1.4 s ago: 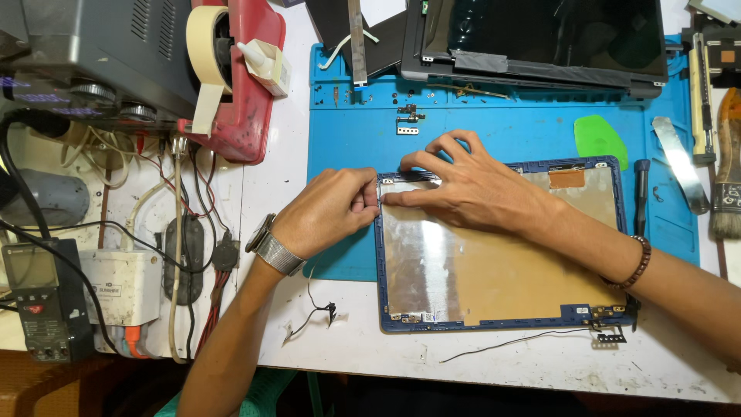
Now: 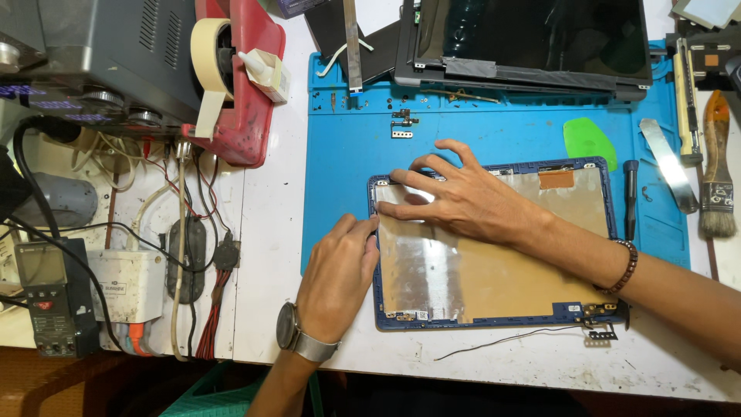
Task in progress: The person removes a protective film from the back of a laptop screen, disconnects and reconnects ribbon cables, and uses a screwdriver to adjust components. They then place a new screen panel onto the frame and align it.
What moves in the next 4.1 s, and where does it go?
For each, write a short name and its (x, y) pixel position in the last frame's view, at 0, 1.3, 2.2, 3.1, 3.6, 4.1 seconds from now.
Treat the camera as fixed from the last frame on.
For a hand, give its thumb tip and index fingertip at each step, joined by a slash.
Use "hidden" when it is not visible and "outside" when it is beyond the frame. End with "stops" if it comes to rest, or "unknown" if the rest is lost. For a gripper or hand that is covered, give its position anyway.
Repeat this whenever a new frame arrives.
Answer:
forked display cable with connectors: hidden (364, 327) (356, 345) (375, 273) (370, 332) (372, 333)
left hand: (372, 242)/(380, 220) (362, 263)/(373, 237) (364, 269)/(373, 242) (378, 281)/(383, 253) (357, 274)/(365, 250) (362, 253)/(377, 237)
right hand: (419, 202)/(382, 205) (432, 190)/(380, 217) (435, 201)/(377, 222) (444, 214)/(376, 241) (446, 241)/(382, 245) (436, 249)/(382, 248)

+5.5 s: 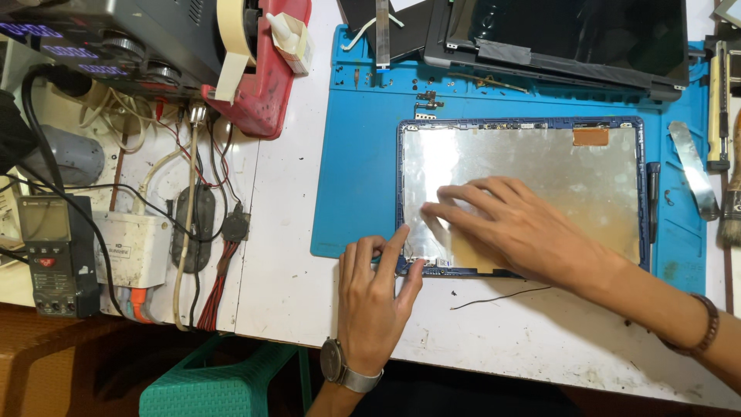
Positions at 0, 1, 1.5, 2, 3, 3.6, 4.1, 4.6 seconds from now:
forked display cable with connectors: hidden hidden (387, 281) (387, 281) (387, 281) (399, 283) (413, 281) (412, 279)
left hand: (421, 260)/(404, 228) (400, 235)/(398, 224) (382, 220)/(381, 198) (407, 205)/(409, 189) (406, 206)/(411, 190) (404, 209)/(414, 175) stops
right hand: (473, 236)/(429, 204) (445, 213)/(405, 206) (458, 218)/(404, 215) (444, 244)/(409, 220) (455, 234)/(453, 231) (410, 247)/(413, 239) (414, 236)/(407, 228) (419, 248)/(404, 232)

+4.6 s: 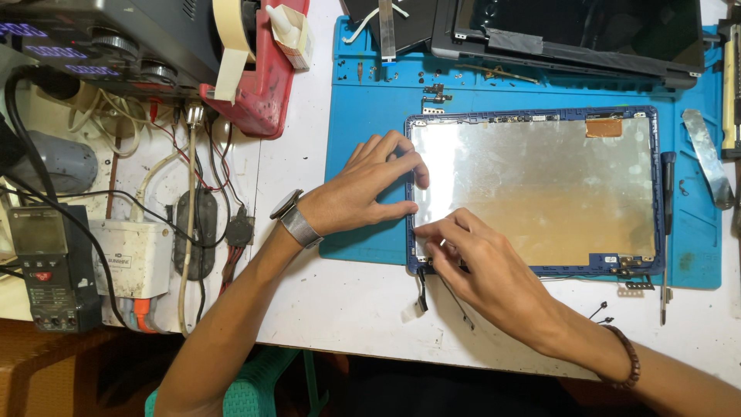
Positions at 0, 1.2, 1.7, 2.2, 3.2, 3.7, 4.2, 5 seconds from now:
forked display cable with connectors: (428, 284) (443, 282) (444, 277) (452, 268) (455, 268) (448, 258) (448, 259) (433, 260)
left hand: (417, 209)/(427, 176) (419, 215)/(427, 176) (421, 227)/(427, 192) (419, 237)/(428, 192) (421, 239)/(429, 192) (421, 239)/(430, 192) (417, 243)/(429, 193) (412, 244)/(429, 198)
right hand: (434, 251)/(417, 235) (431, 252)/(422, 247) (447, 266)/(419, 245) (444, 280)/(446, 262) (447, 267)/(438, 257) (425, 258)/(430, 253) (424, 258)/(435, 254) (436, 262)/(428, 248)

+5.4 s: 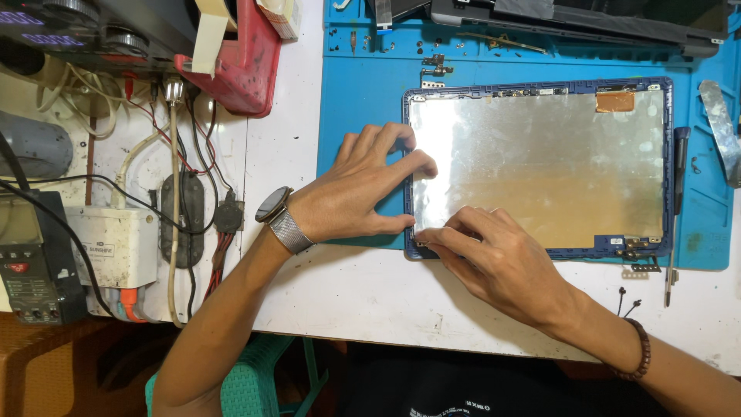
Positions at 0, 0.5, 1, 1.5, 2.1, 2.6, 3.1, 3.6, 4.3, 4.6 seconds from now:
forked display cable with connectors: (428, 244) (444, 241) (460, 237) (460, 234) (450, 237) (442, 239) (435, 246) (456, 237) (449, 237) (449, 232)
left hand: (412, 221)/(427, 177) (413, 221)/(428, 177) (407, 223)/(423, 179) (410, 222)/(424, 178) (411, 227)/(428, 179) (405, 229)/(425, 184) (407, 232)/(427, 182) stops
right hand: (437, 247)/(424, 235) (424, 249)/(416, 234) (438, 245)/(419, 233) (437, 244)/(421, 232) (428, 243)/(419, 230) (442, 240)/(418, 231) (445, 259)/(427, 249) (450, 238)/(424, 236) (442, 238)/(422, 236) (443, 238)/(423, 237)

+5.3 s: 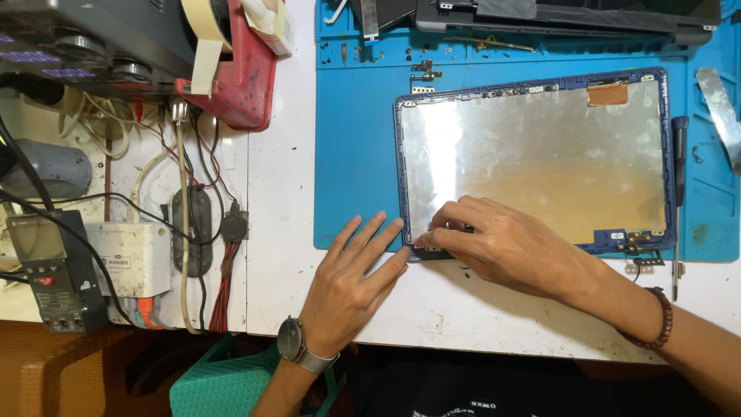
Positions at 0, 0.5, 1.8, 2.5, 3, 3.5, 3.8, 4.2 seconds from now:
forked display cable with connectors: (452, 229) (449, 231) (443, 252) (420, 273) (422, 273) (421, 274) (417, 274) (426, 276)
left hand: (403, 265)/(407, 251) (397, 261)/(406, 243) (403, 262)/(412, 244) (393, 264)/(413, 243) (389, 266)/(412, 243) (393, 266)/(411, 240) (388, 263)/(411, 242) (377, 261)/(410, 250)
right hand: (449, 244)/(423, 242) (448, 243)/(419, 239) (459, 285)/(456, 276) (406, 327)/(399, 312) (406, 331)/(403, 313) (400, 332)/(396, 316) (397, 336)/(395, 319) (428, 310)/(427, 284)

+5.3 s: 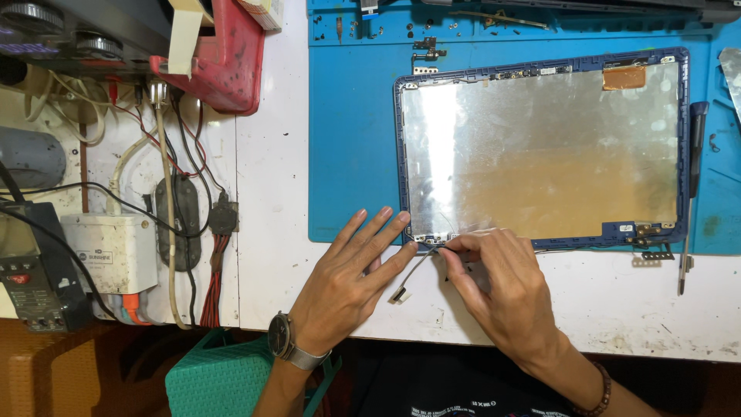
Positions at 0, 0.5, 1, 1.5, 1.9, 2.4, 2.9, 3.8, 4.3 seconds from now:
forked display cable with connectors: (421, 259) (426, 255) (428, 258) (427, 264) (433, 267) (439, 264) stops
left hand: (379, 256)/(416, 242) (383, 259)/(422, 240) (379, 257)/(428, 241) (382, 258)/(428, 244) (383, 259)/(433, 245) (381, 259)/(429, 246) (383, 260)/(430, 247) (388, 262)/(432, 243) (408, 274)/(425, 250)
right hand: (442, 255)/(453, 250) (436, 257)/(448, 255) (436, 265)/(442, 258) (441, 271)/(450, 247) (450, 246)/(452, 240) (443, 286)/(472, 267) (452, 236)/(458, 228) (454, 313)/(467, 295) (453, 285)/(459, 285)

